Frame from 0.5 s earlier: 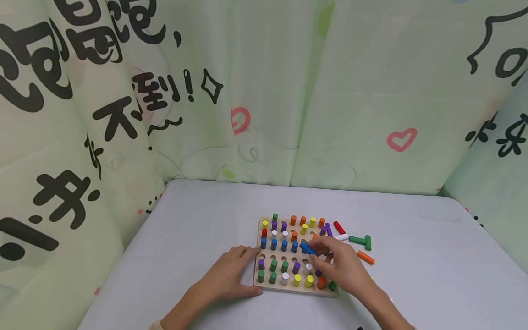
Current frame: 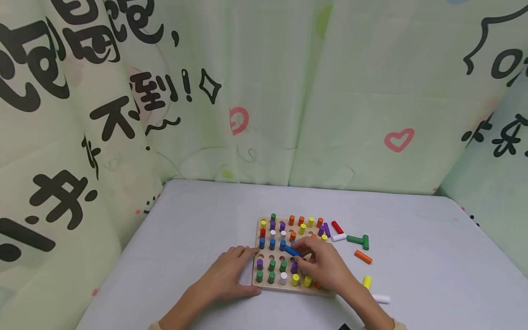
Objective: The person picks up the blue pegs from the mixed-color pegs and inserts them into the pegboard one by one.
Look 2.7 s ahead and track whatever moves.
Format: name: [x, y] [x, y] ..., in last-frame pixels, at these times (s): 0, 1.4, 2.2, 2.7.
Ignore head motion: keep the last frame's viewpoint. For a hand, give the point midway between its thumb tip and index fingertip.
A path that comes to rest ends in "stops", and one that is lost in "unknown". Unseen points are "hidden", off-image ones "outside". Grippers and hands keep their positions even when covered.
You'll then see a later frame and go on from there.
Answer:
blue wooden peg: [291, 251] [268, 249] [264, 254] [261, 252]
right hand: [300, 252] [276, 249] [272, 248] [271, 246]

